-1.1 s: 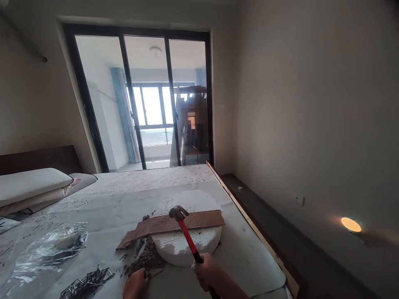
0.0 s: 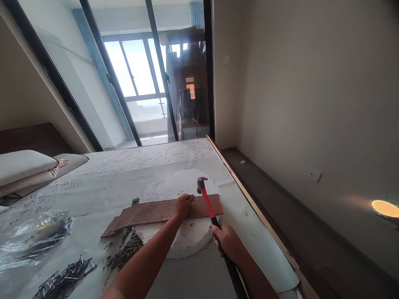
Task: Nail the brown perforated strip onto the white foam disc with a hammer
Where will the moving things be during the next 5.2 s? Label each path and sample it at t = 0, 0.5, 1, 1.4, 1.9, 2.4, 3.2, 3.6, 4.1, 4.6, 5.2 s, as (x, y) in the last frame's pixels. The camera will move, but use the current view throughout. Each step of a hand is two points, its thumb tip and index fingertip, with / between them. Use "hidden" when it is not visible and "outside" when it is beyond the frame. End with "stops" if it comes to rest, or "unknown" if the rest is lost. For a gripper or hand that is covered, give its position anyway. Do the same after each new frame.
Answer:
red and black claw hammer: (214, 221) (211, 219) (203, 221) (203, 224) (206, 223) (207, 223) (208, 231) (212, 231) (215, 226) (216, 222) (218, 219)
small metal nail: hidden hidden hidden hidden hidden hidden hidden hidden hidden (172, 239) (199, 198)
left hand: (194, 196)/(195, 198) (195, 198)/(196, 200) (193, 199)/(194, 205) (193, 201)/(195, 206) (194, 202)/(195, 207) (191, 202)/(193, 203) (139, 234)/(145, 235) (135, 278)/(136, 281) (137, 267)/(143, 267) (167, 238)/(171, 239) (200, 200)/(199, 203)
right hand: (208, 224)/(214, 237) (206, 221)/(210, 235) (199, 224)/(205, 238) (200, 226)/(205, 240) (201, 226)/(205, 239) (203, 225)/(208, 239) (202, 235)/(206, 248) (206, 232)/(211, 244) (209, 227)/(213, 239) (209, 223)/(215, 234) (211, 220)/(217, 231)

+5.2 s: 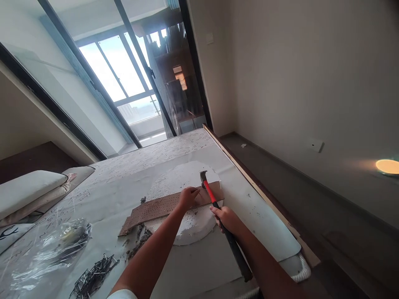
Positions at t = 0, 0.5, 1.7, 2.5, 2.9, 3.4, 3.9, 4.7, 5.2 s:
red and black claw hammer: (216, 206) (216, 206) (215, 208) (204, 210) (203, 212) (205, 210) (206, 212) (207, 218) (217, 214)
small metal nail: (199, 189) (198, 188) (200, 189) (196, 190) (197, 191) (198, 191) (194, 193) (195, 197) hidden
right hand: (209, 207)/(216, 217) (210, 208)/(217, 218) (209, 210)/(215, 220) (201, 213)/(208, 222) (200, 216)/(207, 225) (200, 216)/(207, 226) (203, 216)/(210, 226) (203, 221)/(210, 232) (211, 219)/(218, 226)

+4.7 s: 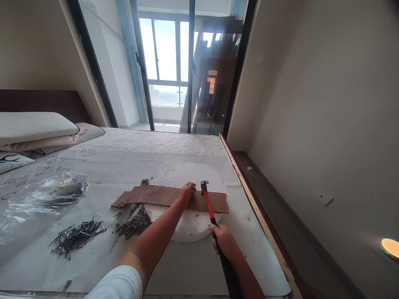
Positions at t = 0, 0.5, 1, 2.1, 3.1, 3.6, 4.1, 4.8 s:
red and black claw hammer: (213, 221) (225, 221) (225, 222) (232, 215) (229, 215) (225, 217) (219, 218) (217, 220)
left hand: (195, 186)/(196, 185) (143, 220)/(144, 221) (132, 250)/(133, 252) (213, 189)/(210, 192) (208, 190)/(207, 196) (208, 192)/(206, 199) stops
right hand: (208, 223)/(212, 235) (218, 224)/(222, 232) (218, 225)/(221, 234) (225, 216)/(228, 224) (223, 217)/(226, 227) (219, 221)/(223, 231) (214, 222)/(219, 233) (213, 224)/(217, 233)

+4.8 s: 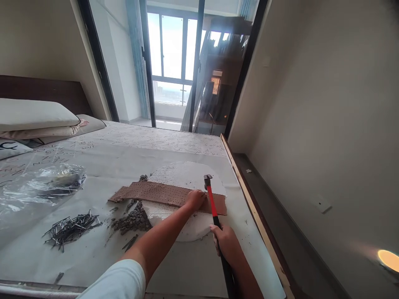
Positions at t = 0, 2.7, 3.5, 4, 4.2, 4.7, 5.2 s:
red and black claw hammer: (216, 220) (219, 221) (231, 212) (230, 213) (230, 213) (224, 215) (222, 218)
left hand: (206, 193)/(204, 200) (143, 216)/(142, 217) (209, 187)/(206, 193) (208, 188)/(204, 195) (208, 189)/(205, 195) (208, 191)/(206, 197) (208, 192)/(206, 198)
right hand: (211, 223)/(215, 233) (213, 222)/(218, 232) (225, 215)/(229, 223) unknown

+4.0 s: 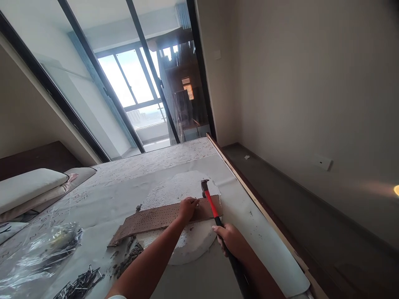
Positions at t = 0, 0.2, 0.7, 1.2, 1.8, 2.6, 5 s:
red and black claw hammer: (219, 221) (218, 221) (210, 228) (210, 231) (204, 231) (207, 233) (211, 235)
left hand: (199, 200)/(198, 208) (199, 200)/(199, 207) (200, 203)/(201, 209) (200, 204)/(201, 210) (200, 205)/(201, 210) (191, 204)/(195, 201) (154, 241)/(152, 249)

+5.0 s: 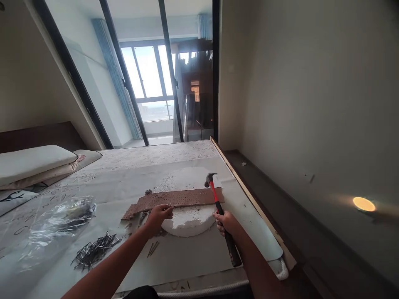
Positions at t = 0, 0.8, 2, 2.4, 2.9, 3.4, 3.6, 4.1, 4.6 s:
red and black claw hammer: (219, 208) (225, 199) (224, 202) (221, 205) stops
small metal nail: (171, 206) (207, 187) (208, 189) (208, 189) (208, 191) stops
left hand: (176, 207)/(172, 215) (207, 188)/(209, 187) (208, 191)/(208, 192) (207, 192)/(209, 193) (208, 192)/(209, 194) (207, 192)/(209, 194) (208, 192)/(209, 195) (208, 193)/(209, 195) (200, 187)/(201, 187)
right hand: (211, 214)/(217, 215) (218, 203)/(222, 206) (219, 212)/(220, 215) (217, 214)/(218, 216) (219, 217)/(219, 217) (220, 219)/(220, 218) stops

